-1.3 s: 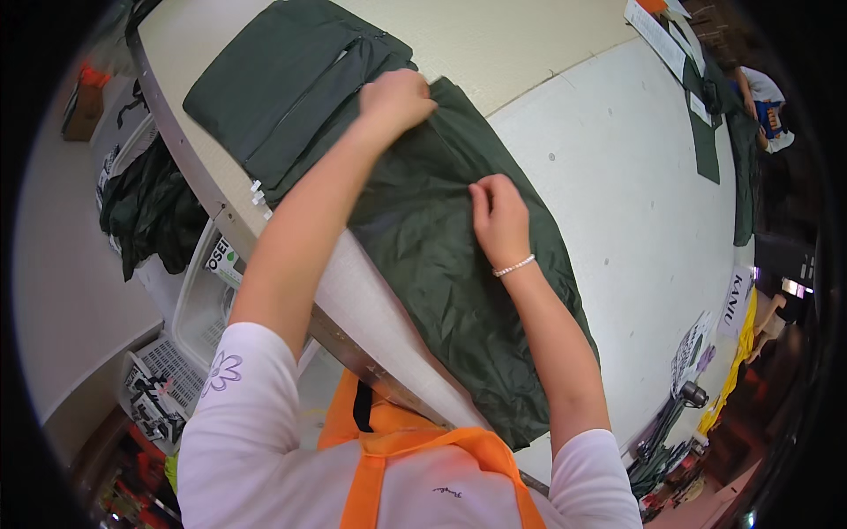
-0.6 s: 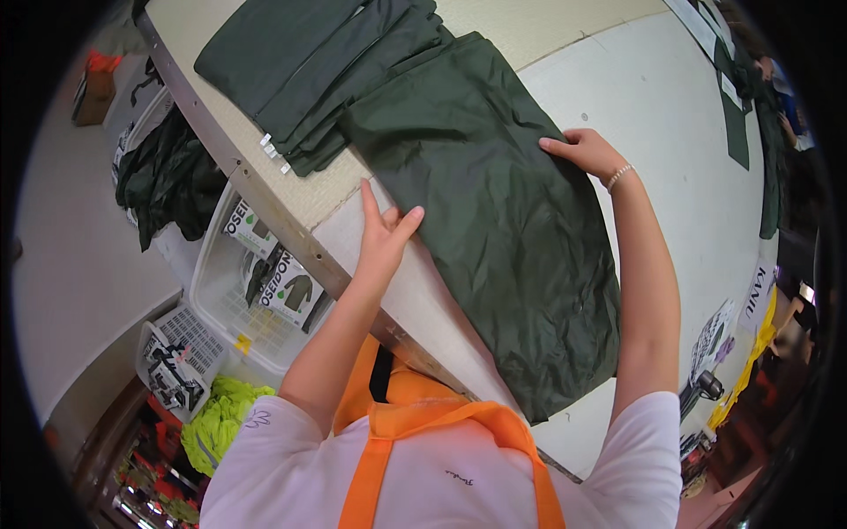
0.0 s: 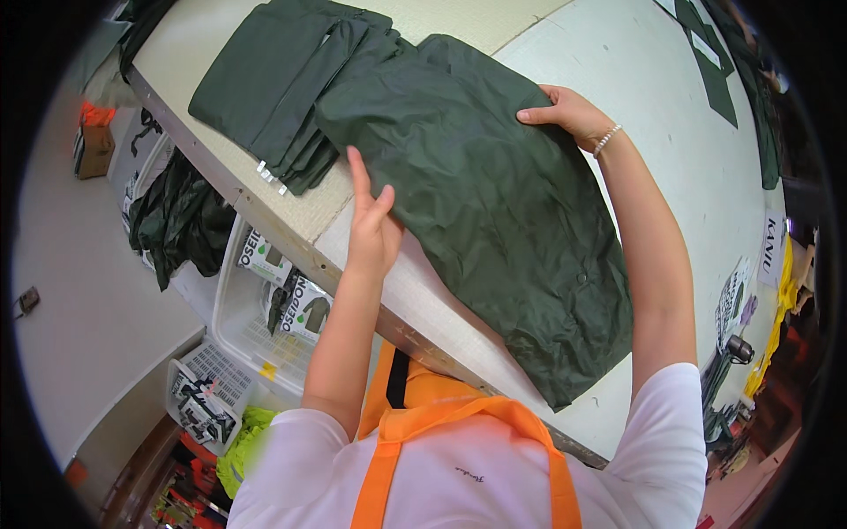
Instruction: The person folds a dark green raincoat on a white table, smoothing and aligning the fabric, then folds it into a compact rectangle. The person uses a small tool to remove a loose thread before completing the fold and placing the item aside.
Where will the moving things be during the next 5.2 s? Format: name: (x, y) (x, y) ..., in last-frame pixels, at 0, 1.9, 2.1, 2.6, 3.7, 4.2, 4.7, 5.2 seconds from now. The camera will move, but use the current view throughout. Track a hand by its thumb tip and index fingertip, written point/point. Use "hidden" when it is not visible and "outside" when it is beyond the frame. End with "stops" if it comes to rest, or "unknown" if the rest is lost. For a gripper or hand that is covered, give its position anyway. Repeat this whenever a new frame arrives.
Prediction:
dark green raincoat: (487, 205) (536, 273) (540, 273) (548, 281) (550, 320) (549, 323) (540, 320) (552, 339)
left hand: (399, 192)/(357, 147) (530, 235)/(542, 194) (519, 233)/(539, 192) (544, 243)/(571, 211) (559, 313)/(575, 310) (551, 309)/(562, 308) (497, 315)/(496, 309) (554, 330)/(573, 296)
right hand: (518, 118)/(513, 107) (514, 153)/(529, 120) (609, 203)/(621, 184) (628, 326)/(640, 326) (589, 264)/(603, 247) (598, 342)/(582, 338) (591, 336)/(576, 347) (600, 309)/(638, 302)

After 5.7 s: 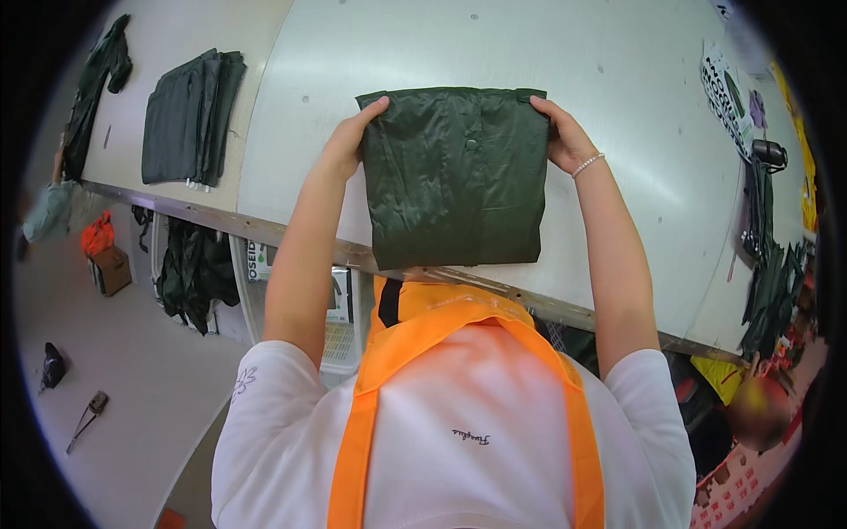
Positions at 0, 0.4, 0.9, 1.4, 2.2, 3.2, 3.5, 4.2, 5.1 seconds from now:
dark green raincoat: (455, 175) (473, 127) (475, 207) (471, 199) (466, 223) (391, 125) (396, 130) (537, 226) (439, 187)
dark green zip pouch with printed label: (185, 119) (185, 119) (185, 119) (185, 119) (185, 119) (185, 119) (178, 125) (397, 144) (447, 97)
left hand: (384, 101)/(392, 114) (373, 130)/(366, 91) (408, 282)/(409, 264) (468, 190)/(460, 148) (429, 269)/(392, 239) (416, 228)/(420, 211) (218, 123)/(191, 118) (427, 189)/(426, 178) (392, 187)/(390, 186)
right hand: (531, 97)/(517, 105) (590, 153)/(589, 131) (534, 277)/(535, 271) (485, 177)/(504, 139) (508, 235)/(556, 210) (412, 173)/(420, 147) (415, 184)/(422, 162) (516, 269)/(545, 232) (446, 221)/(456, 186)

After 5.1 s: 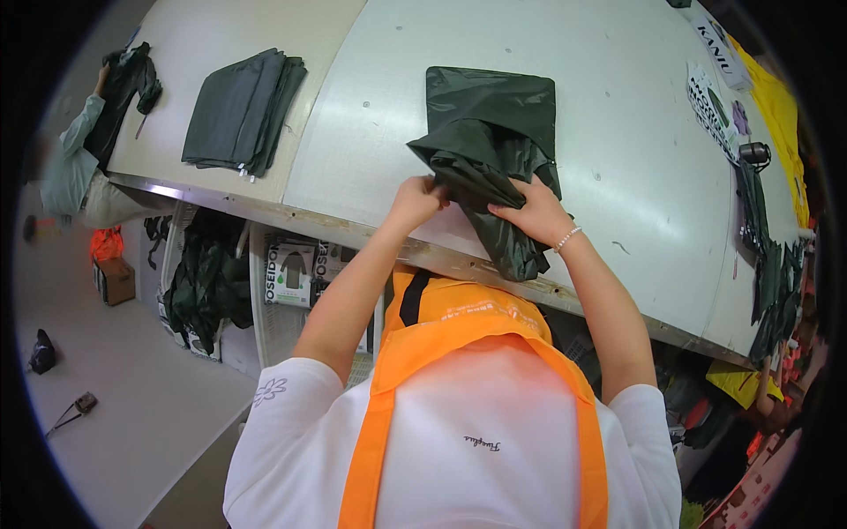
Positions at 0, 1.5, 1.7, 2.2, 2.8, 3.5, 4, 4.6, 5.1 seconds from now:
dark green raincoat: (490, 183) (546, 215) (542, 205) (494, 197) (478, 193) (484, 199) (500, 196) (561, 173) (577, 184)
dark green zip pouch with printed label: (492, 112) (561, 138) (561, 142) (500, 129) (496, 127) (507, 130) (510, 129) (533, 125) (546, 137)
left hand: (443, 187)/(439, 189) (493, 204)/(526, 173) (467, 192)/(483, 150) (473, 216)/(475, 202) (470, 209)/(471, 198) (470, 204)/(477, 197) (466, 198)/(477, 195) (530, 190)/(560, 149) (536, 198)/(572, 169)
right hand: (497, 211)/(502, 184) (554, 157)/(564, 143) (564, 150)/(574, 142) (524, 158)/(528, 159) (504, 171)/(505, 166) (502, 123)/(515, 101) (486, 248)/(491, 219) (529, 197)/(522, 196) (540, 210)/(539, 223)

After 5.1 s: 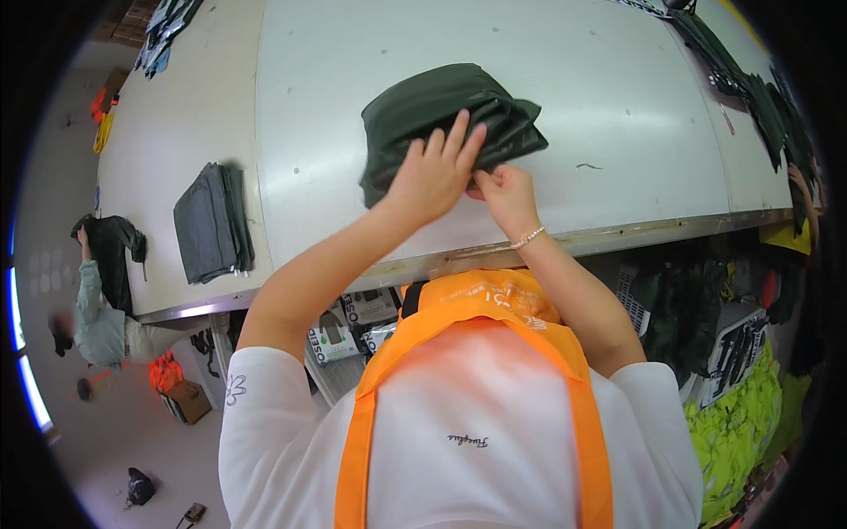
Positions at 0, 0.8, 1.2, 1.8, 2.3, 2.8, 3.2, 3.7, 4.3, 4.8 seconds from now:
dark green raincoat: (492, 135) (518, 138) (517, 155) (505, 140) (544, 150) hidden hidden hidden hidden hidden
dark green zip pouch with printed label: (434, 112) (448, 119) (455, 127) (460, 127) (486, 136) (478, 168) (474, 175) (479, 172) (470, 182) (475, 171)
left hand: (461, 172)/(473, 126) (476, 160)/(516, 139) (500, 178)/(522, 167) (511, 171)/(526, 152) (512, 208)/(517, 196) (529, 231)/(546, 207) (534, 226)/(548, 206) (532, 175)/(531, 141) (516, 173)/(509, 140) (545, 216)/(541, 168)
right hand: (474, 179)/(480, 191) (525, 181)/(534, 175) (522, 205)/(521, 198) (477, 228)/(478, 227) (532, 215)/(533, 215) (550, 236)/(549, 236) (545, 238)/(549, 239) (551, 218)/(550, 200) (517, 166)/(518, 159) (558, 204)/(563, 204)

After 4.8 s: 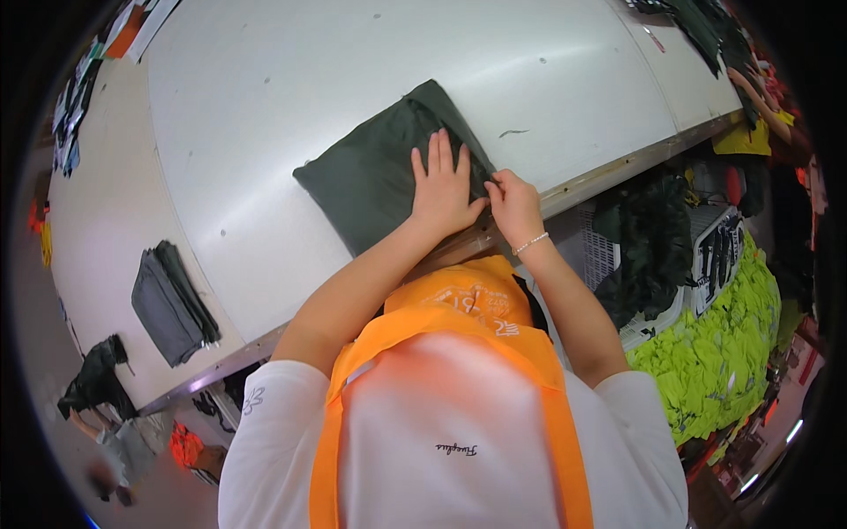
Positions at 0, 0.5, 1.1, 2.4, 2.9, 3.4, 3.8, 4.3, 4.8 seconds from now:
dark green zip pouch with printed label: (394, 172) (406, 181) (419, 195) (410, 208) (447, 179) (403, 347) (373, 353) stops
dark green raincoat: hidden hidden hidden hidden hidden hidden hidden (670, 309) (680, 267)
left hand: (478, 199)/(460, 152) (424, 141)/(413, 108) (395, 120)/(388, 103) (471, 209)/(474, 187) (425, 251)/(360, 256) (405, 441)/(396, 449) (404, 465)/(403, 468) (418, 353)/(400, 341) (662, 279)/(660, 256)
right hand: (488, 185)/(494, 183) (461, 135)/(456, 123) (413, 113)/(406, 105) (621, 200)/(616, 200) (512, 205)/(522, 162) (390, 396)/(363, 375) (447, 410)/(437, 396) (579, 337)/(581, 324) (671, 296)/(678, 295)

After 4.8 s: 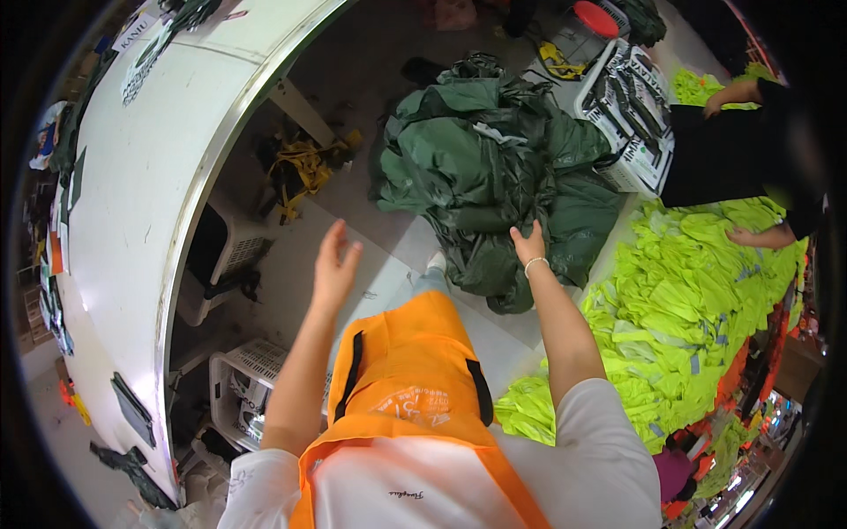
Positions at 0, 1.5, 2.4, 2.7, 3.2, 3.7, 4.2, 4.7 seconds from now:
dark green raincoat: (483, 185) (199, 258) (113, 149) (58, 310) (131, 319) (131, 309) (123, 329) (142, 325)
left hand: (358, 246)/(342, 222) (71, 370)/(70, 248) (45, 381)/(39, 374) unknown
right hand: (512, 228)/(538, 217) (492, 177)/(497, 92) unknown

